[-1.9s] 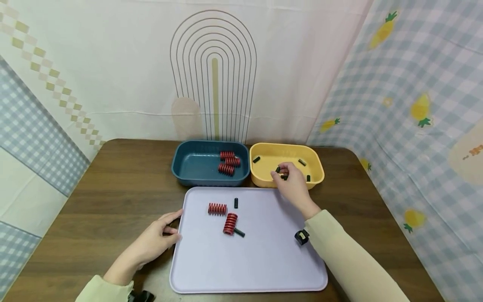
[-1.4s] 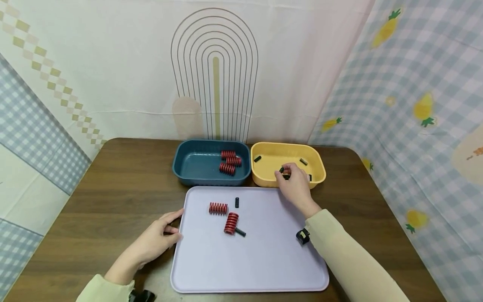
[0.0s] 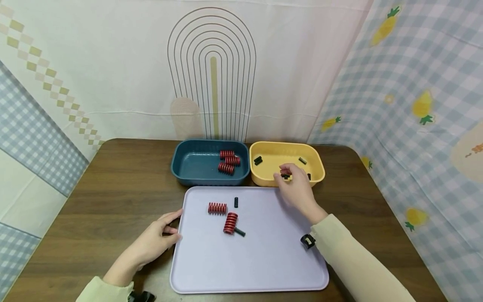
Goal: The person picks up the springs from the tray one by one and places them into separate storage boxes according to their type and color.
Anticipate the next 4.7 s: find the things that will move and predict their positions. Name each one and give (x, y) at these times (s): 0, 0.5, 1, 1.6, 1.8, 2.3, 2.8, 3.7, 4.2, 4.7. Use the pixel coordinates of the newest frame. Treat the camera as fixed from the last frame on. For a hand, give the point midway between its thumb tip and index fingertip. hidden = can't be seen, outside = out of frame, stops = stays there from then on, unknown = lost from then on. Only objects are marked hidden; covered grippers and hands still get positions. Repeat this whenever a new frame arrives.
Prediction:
large red spring: (231, 222) (231, 222) (231, 222) (230, 223) (230, 222) (231, 220) (232, 196) (224, 170) (223, 171) (220, 174)
right hand: (278, 171) (251, 193) (233, 217) (230, 224) (230, 224) (231, 222) (232, 197) (224, 170) stops

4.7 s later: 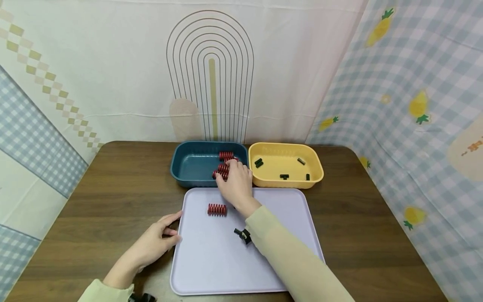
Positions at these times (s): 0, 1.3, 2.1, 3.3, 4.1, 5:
small dark green spring: (238, 232) (238, 232) (239, 231) (245, 224) (265, 175) (263, 172)
right hand: (224, 168) (240, 228) (241, 233) (247, 225) (266, 178) (266, 172)

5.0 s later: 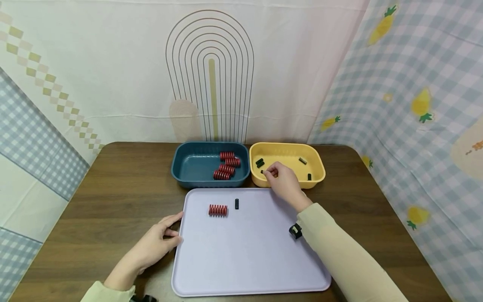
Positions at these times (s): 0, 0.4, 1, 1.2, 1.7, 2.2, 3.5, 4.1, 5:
small dark green spring: (237, 204) (237, 204) (237, 204) (237, 204) (237, 204) (237, 204) (237, 203) (237, 202) (243, 192)
right hand: (267, 173) (268, 172) (263, 175) (256, 179) (246, 192) (240, 202) (237, 205) (237, 205) (243, 194)

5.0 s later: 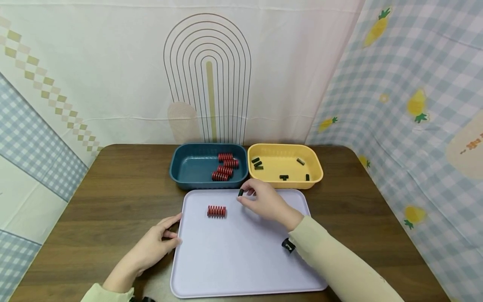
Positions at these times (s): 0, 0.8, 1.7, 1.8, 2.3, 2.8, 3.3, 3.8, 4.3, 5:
small dark green spring: (241, 193) (267, 172) (272, 172) (271, 172) (262, 174) stops
right hand: (241, 195) (267, 174) (272, 174) (272, 174) (272, 173) (267, 173) (254, 178) (239, 189) (227, 203) (221, 212)

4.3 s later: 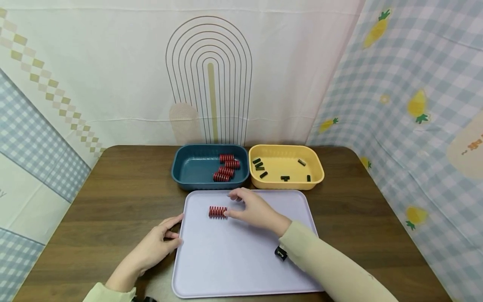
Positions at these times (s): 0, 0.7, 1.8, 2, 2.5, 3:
large red spring: (218, 212) (218, 211) (218, 210) (219, 205) (214, 181) hidden
right hand: (228, 204) (223, 212) (221, 212) (221, 207) (217, 184) unknown

